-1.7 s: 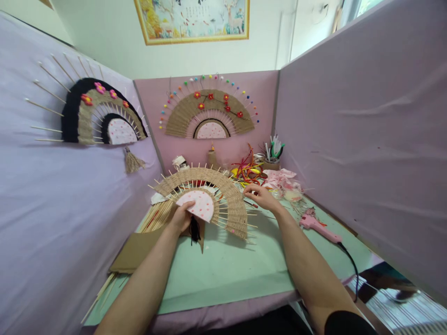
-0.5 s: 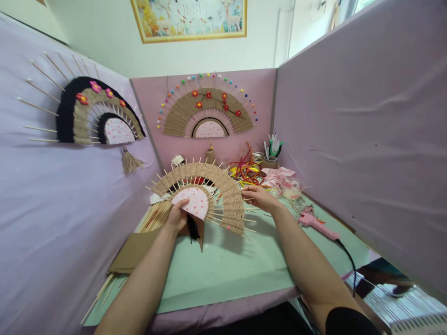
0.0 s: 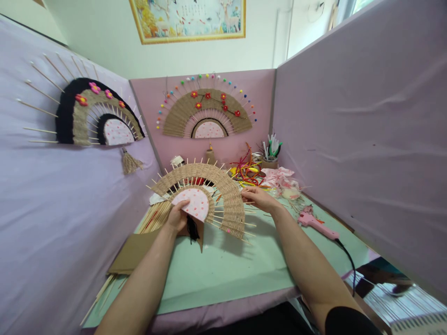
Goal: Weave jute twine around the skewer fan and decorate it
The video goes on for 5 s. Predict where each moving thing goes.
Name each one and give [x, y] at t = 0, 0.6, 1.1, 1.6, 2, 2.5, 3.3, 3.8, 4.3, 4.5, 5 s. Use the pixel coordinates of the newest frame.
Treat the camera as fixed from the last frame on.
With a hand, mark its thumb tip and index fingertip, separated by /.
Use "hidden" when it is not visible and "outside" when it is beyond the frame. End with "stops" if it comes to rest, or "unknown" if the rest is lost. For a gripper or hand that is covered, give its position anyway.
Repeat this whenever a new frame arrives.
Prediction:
woven jute skewer fan with black tassel: [200, 195] [204, 201] [219, 234] [225, 233] stops
left hand: [191, 201]/[193, 195] [193, 203]/[195, 197] [201, 215]/[201, 212] [231, 249]/[233, 230] [244, 273]/[258, 253] [251, 276]/[260, 255] [252, 265]/[260, 257] [253, 269]/[262, 259] [259, 268]/[263, 272] [257, 266]/[262, 271] [255, 269]/[261, 274]
right hand: [240, 193]/[243, 197] [240, 199]/[245, 204] [252, 244]/[255, 254] [254, 256]/[256, 263] [261, 261]/[262, 268] [270, 265]/[270, 272] [263, 267]/[264, 272] [263, 274]/[266, 278] [275, 260]/[274, 261] [311, 229]/[313, 224] [313, 225]/[317, 220]

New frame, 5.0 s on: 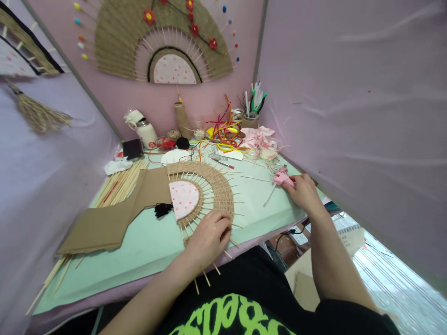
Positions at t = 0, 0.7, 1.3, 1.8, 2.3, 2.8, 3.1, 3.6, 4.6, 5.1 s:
woven jute skewer fan with black tassel: [202, 198] [203, 204] [203, 204] [202, 205] [197, 201] [179, 186] [147, 184] [171, 182] [169, 196] [168, 198]
pink hot glue gun: [285, 181] [276, 185] [272, 193] stops
left hand: [229, 229]/[234, 232] [200, 224]/[199, 207] [178, 248]/[199, 229] [192, 250]/[210, 231] [193, 246]/[199, 223] [188, 240]/[186, 213] [163, 248]/[157, 216] [164, 230]/[154, 208] [163, 217]/[163, 215] [156, 218]/[140, 203]
right hand: [283, 182]/[287, 178] [277, 191]/[276, 183] [245, 231]/[240, 226] [233, 228]/[231, 231] [227, 214]/[223, 217] [186, 206]/[174, 212] [167, 236]/[160, 242] [157, 219]/[149, 222] [192, 232]/[174, 232] [289, 189]/[295, 183]

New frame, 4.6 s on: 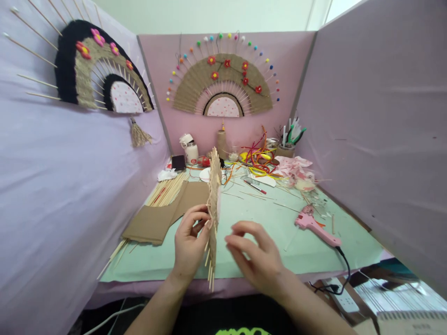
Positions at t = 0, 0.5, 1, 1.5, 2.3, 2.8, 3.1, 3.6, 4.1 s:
pink hot glue gun: [314, 226] [314, 226] [311, 222] [298, 221] [247, 238] [245, 236] [245, 235] [278, 225] [298, 219]
left hand: [211, 223]/[211, 221] [206, 223]/[197, 207] [205, 225]/[204, 211] [204, 224]/[205, 222] [198, 224]/[199, 221] stops
right hand: [237, 242]/[227, 236] [333, 227]/[342, 222] [308, 225]/[317, 226] [297, 229]/[285, 227] [250, 246]/[233, 258] [249, 244]/[232, 257] [249, 243]/[231, 255] [277, 233]/[261, 239] [292, 220]/[301, 215]

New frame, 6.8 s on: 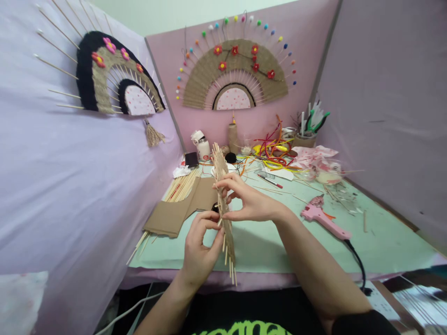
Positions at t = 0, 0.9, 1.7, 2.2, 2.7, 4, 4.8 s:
woven jute skewer fan with black tassel: [224, 205] [226, 205] [228, 204] [229, 205] [241, 204] [234, 207] [234, 207]
left hand: [222, 230]/[221, 230] [223, 228]/[218, 216] [228, 217]/[224, 227] [232, 230]/[224, 227] [217, 220]/[219, 216] [205, 221]/[205, 215] [230, 241]/[230, 243]
right hand: [226, 216]/[213, 190] [229, 219]/[216, 189] [232, 213]/[219, 188] [234, 211]/[220, 189] [254, 201]/[251, 188] [276, 238]/[273, 228] [242, 246]/[239, 246]

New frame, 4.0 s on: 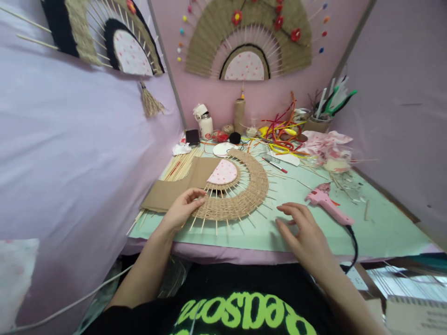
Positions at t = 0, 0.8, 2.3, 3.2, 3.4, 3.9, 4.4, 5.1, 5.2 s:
woven jute skewer fan with black tassel: [236, 188] [237, 188] [240, 186] [239, 187] [238, 188] [237, 183] [231, 171] [218, 156] [217, 157]
left hand: [206, 199]/[206, 194] [230, 220]/[229, 221] [234, 214]/[233, 220] [212, 196]/[207, 188] [213, 188]/[210, 186] [217, 188]/[228, 185] [211, 176]/[224, 173] [209, 171]/[217, 156] [210, 173]/[218, 159]
right hand: [277, 220]/[275, 211] [242, 226]/[239, 225] [242, 218]/[240, 206] [241, 224]/[240, 221] [239, 222]/[240, 222] [253, 207]/[251, 206] [253, 187]/[253, 177] [240, 150]/[235, 146] [238, 147]/[233, 145]

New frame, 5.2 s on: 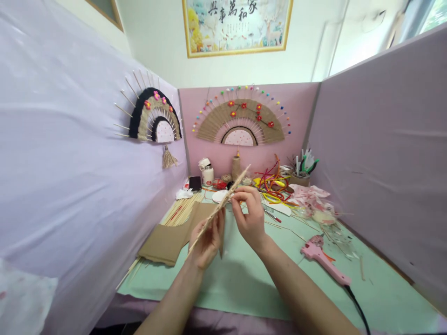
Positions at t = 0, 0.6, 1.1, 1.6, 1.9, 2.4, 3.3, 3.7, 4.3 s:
woven jute skewer fan with black tassel: [220, 207] [221, 220] [220, 225] [236, 232] [240, 232] [243, 233] stops
left hand: [213, 220]/[220, 207] [217, 235]/[219, 232] [221, 236]/[221, 229] [233, 240]/[232, 225] [239, 247]/[234, 231] [241, 244]/[239, 235] [247, 248]/[245, 240] [245, 249]/[244, 242] [243, 251]/[247, 245]
right hand: [236, 200]/[233, 199] [229, 218]/[226, 216] [231, 228]/[229, 228] [247, 234]/[246, 232] [250, 245]/[248, 245] [250, 252]/[248, 251] [251, 255]/[245, 249] [252, 246]/[248, 241] [252, 247]/[247, 242]

